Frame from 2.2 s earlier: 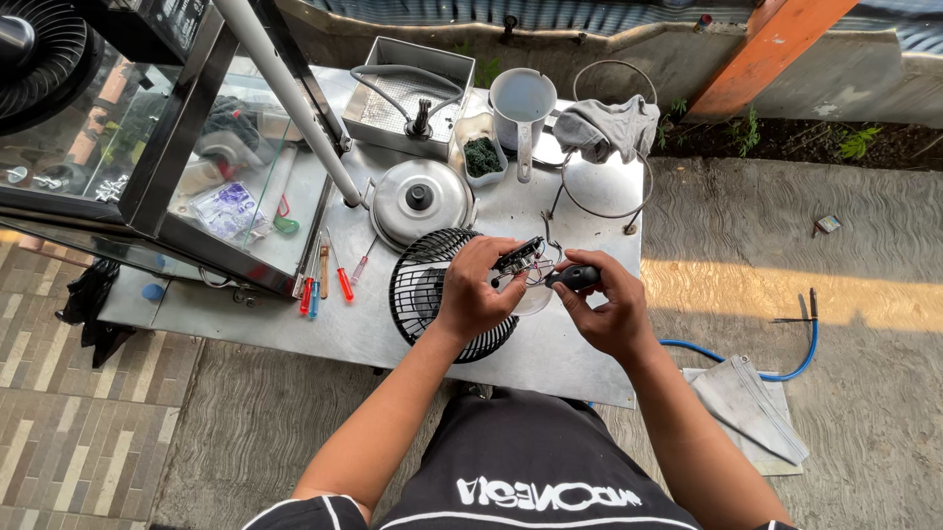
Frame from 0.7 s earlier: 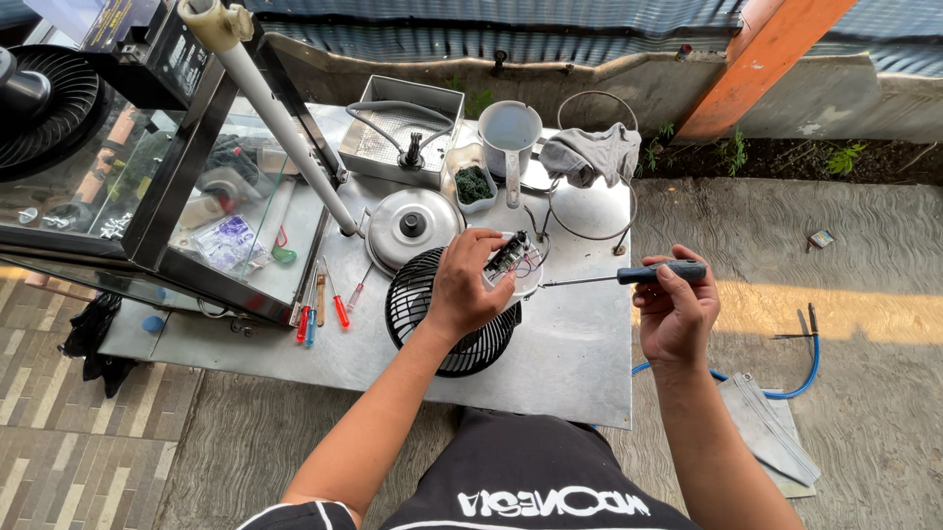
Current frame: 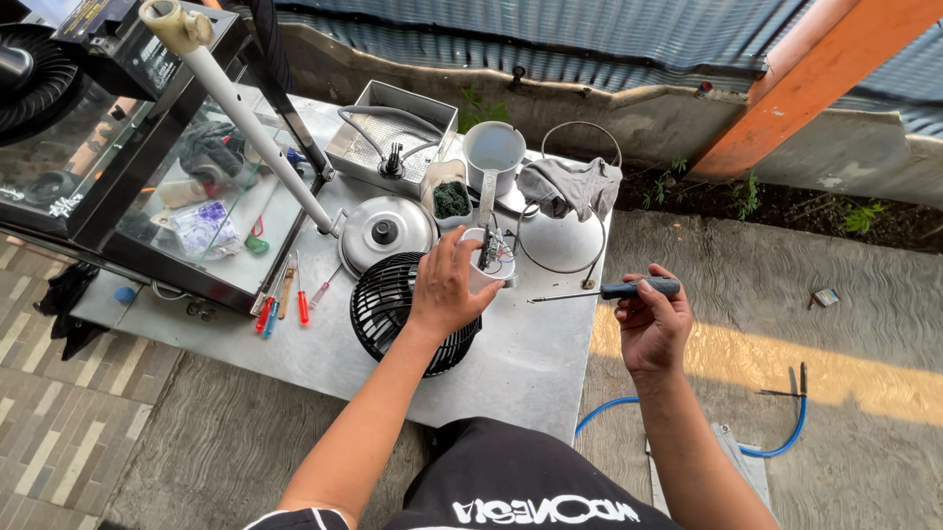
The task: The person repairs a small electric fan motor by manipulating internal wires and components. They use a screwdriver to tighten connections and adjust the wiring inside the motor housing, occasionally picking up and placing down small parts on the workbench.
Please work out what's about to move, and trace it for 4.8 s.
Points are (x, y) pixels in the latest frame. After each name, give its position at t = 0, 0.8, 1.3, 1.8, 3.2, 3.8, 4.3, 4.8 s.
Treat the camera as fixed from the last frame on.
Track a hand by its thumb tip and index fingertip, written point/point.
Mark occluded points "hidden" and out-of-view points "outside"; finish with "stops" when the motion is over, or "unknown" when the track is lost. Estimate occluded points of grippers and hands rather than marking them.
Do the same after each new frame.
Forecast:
dark blue-handled screwdriver: (610, 291) (576, 301) (566, 308) (552, 301) (542, 302) stops
left hand: (499, 284)/(476, 243) (521, 334)/(522, 324) (510, 348)/(507, 344) (510, 359)/(507, 356) (376, 378)/(375, 364) (184, 456)/(182, 438) (97, 371)/(112, 373) (66, 252)/(63, 232)
right hand: (647, 284)/(654, 266) (606, 286)/(607, 268) (571, 319)/(584, 312) (560, 317)/(561, 307) (434, 353)/(425, 341) (215, 444)/(193, 442) (173, 298)/(166, 292) (148, 187)/(148, 183)

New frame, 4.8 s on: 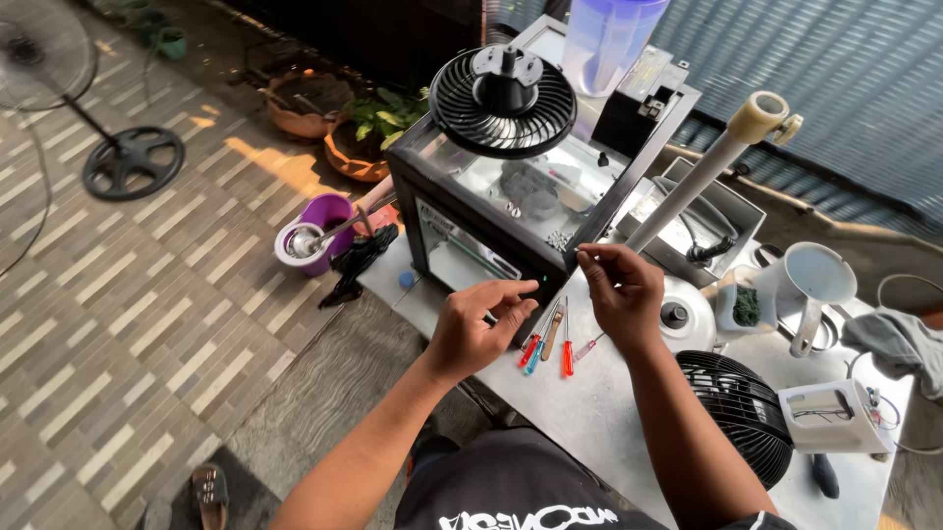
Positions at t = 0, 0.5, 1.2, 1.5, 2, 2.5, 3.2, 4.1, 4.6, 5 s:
small fan with black grille and white motor housing: (763, 415) (763, 415) (763, 415) (763, 415) (763, 415) (763, 415) (782, 433) (803, 462) (789, 457) (771, 449)
dark blue-handled screwdriver: (822, 470) (822, 470) (822, 470) (822, 470) (822, 470) (822, 470) (803, 449) outside (936, 503) outside
left hand: (530, 305)/(531, 284) (547, 324)/(535, 324) (682, 485)/(698, 478) outside outside (857, 478)/(870, 472) (842, 466)/(829, 384) (852, 506)/(856, 452) (844, 505)/(832, 438) (829, 500)/(797, 448)
right hand: (584, 256)/(581, 250) (611, 297)/(613, 284) outside/(751, 528) outside outside outside (806, 476)/(810, 461) outside outside outside

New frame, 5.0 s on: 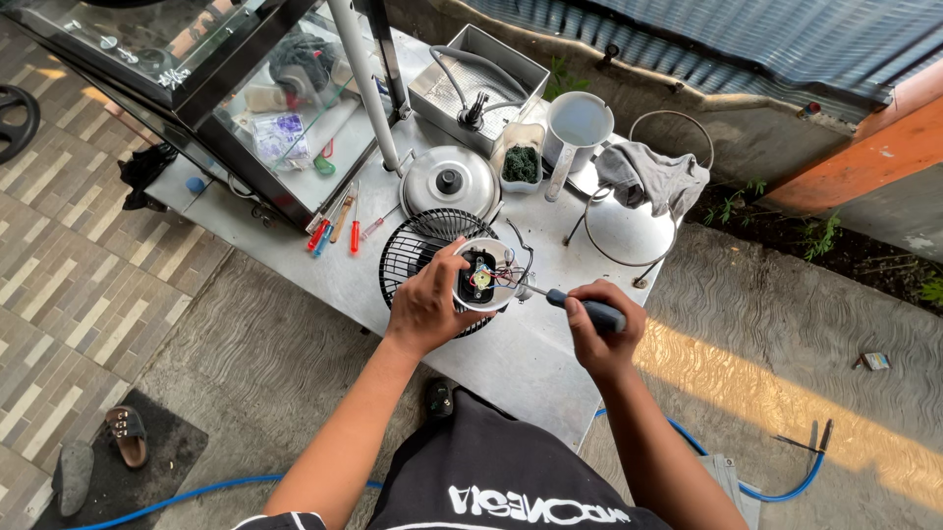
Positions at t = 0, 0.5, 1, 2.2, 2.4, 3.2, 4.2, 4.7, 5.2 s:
small fan with black grille and white motor housing: (454, 272) (434, 270) (438, 273) (432, 260) (439, 254) (459, 250) (449, 245) (437, 244) (427, 247)
dark blue-handled screwdriver: (566, 302) (528, 287) (528, 296) (563, 278) (573, 300) (643, 349) (533, 224) (514, 228) (488, 242)
left hand: (497, 308)/(460, 264) (457, 284)/(445, 244) (439, 287)/(430, 268) (409, 245)/(418, 233) (413, 239)/(422, 224) (438, 239)/(447, 221) (445, 231)/(449, 209) (433, 217)/(447, 204) (425, 211)/(445, 207)
right hand: (569, 300)/(574, 296) (556, 283)/(545, 279) (559, 296)/(550, 287) (578, 292)/(557, 254) (569, 290)/(571, 252) (667, 321)/(656, 313) (565, 216)/(568, 210) (547, 230)/(553, 224) (511, 270)/(524, 249)

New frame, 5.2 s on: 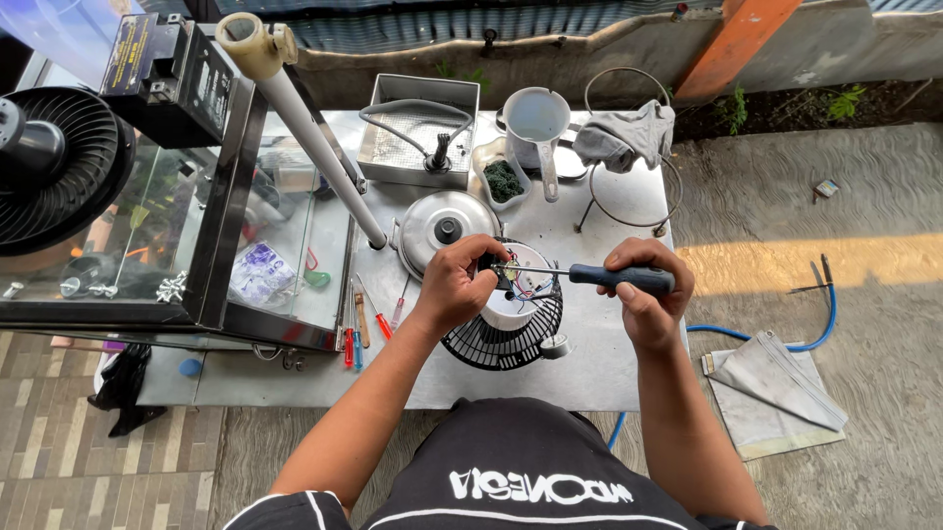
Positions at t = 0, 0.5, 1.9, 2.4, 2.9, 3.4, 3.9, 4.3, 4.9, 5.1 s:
dark blue-handled screwdriver: (586, 274) (584, 279) (570, 265) (570, 267) (567, 271) (568, 267) (573, 257) (569, 259) stops
right hand: (624, 288)/(615, 263) (618, 314)/(599, 281) (598, 251)/(583, 271) (587, 274)/(579, 266) (596, 257)/(584, 278) (583, 290)/(585, 257) (600, 264)/(610, 233) (614, 242)/(603, 230) (636, 252)/(625, 224) (626, 247)/(611, 234)

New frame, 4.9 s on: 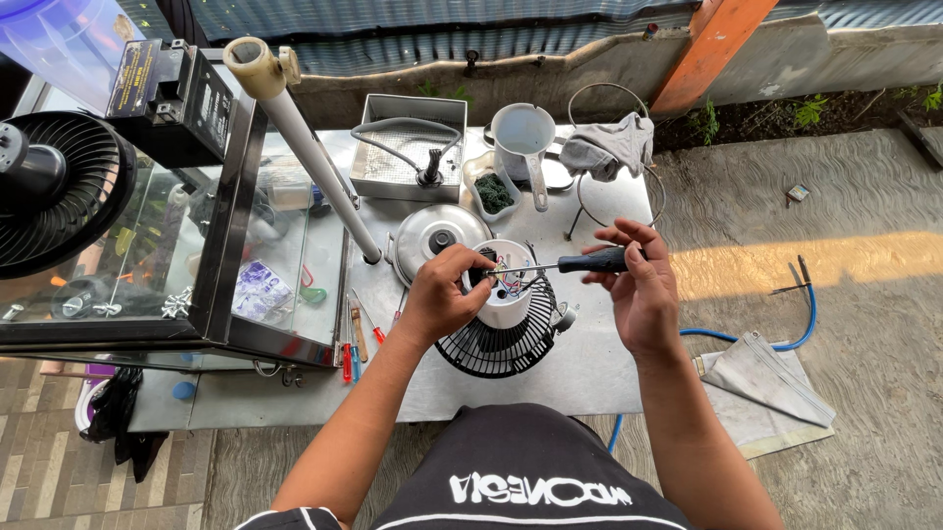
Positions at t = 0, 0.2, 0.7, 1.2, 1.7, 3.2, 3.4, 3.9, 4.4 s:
small fan with black grille and white motor housing: (498, 309) (498, 311) (500, 311) (500, 311) (501, 309) (504, 306) (507, 306) (515, 307) (518, 310)
dark blue-handled screwdriver: (569, 264) (570, 267) (579, 266) (574, 263) (572, 259) (577, 244) (574, 239) (583, 236) (581, 236)
left hand: (489, 280)/(490, 270) (490, 283)/(491, 271) (498, 281)/(497, 271) (494, 283)/(493, 271) (494, 280)/(494, 268) (498, 277)/(497, 267) (500, 278)/(498, 268) (514, 288)/(511, 277) (516, 290)/(511, 277)
right hand: (631, 250)/(620, 223) (621, 246)/(606, 235) (632, 270)/(644, 221) (630, 266)/(647, 227) (639, 257)/(648, 224) (655, 231)/(650, 205) (644, 218)/(644, 191) (648, 208)/(636, 181) (650, 210)/(640, 183)

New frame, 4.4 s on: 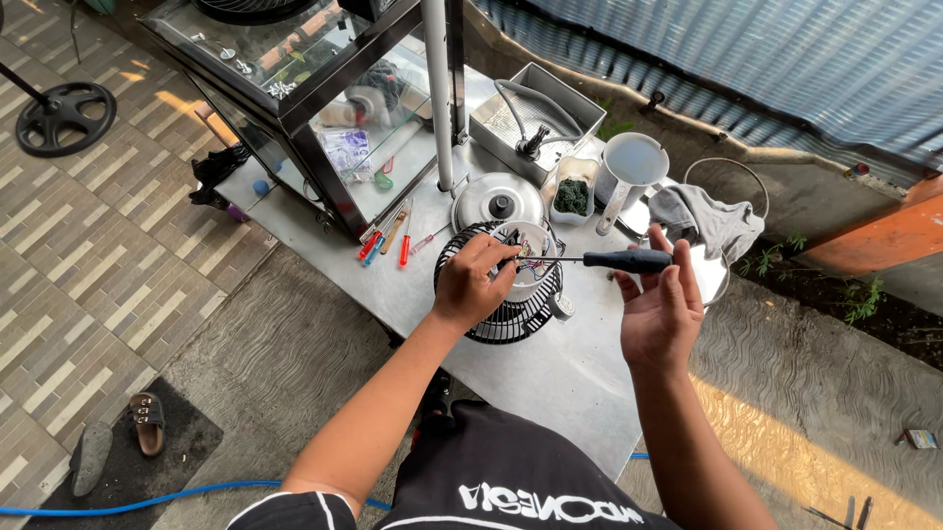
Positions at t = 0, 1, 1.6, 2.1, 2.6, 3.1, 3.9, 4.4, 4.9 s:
small fan with black grille and white motor housing: (502, 283) (503, 279) (502, 278) (503, 276) (506, 277) (519, 287) (529, 314) stops
dark blue-handled screwdriver: (595, 259) (597, 207) (591, 163) (616, 163) (631, 174) (669, 216) (794, 283) (745, 315) (707, 295)
left hand: (510, 263)/(514, 250) (518, 265)/(521, 254) (515, 263)/(516, 250) (525, 266)/(527, 238) (540, 276)/(527, 241) (550, 275)/(540, 268) (571, 294)/(564, 292) (569, 294)/(566, 296) (559, 285)/(558, 291)
right hand: (669, 276)/(678, 248) (607, 264)/(607, 241) (600, 271)/(620, 244) (615, 270)/(626, 247) (621, 272)/(630, 251) (626, 279)/(631, 260) (644, 304)/(648, 290) (673, 313)/(654, 315) (641, 339)/(627, 340)

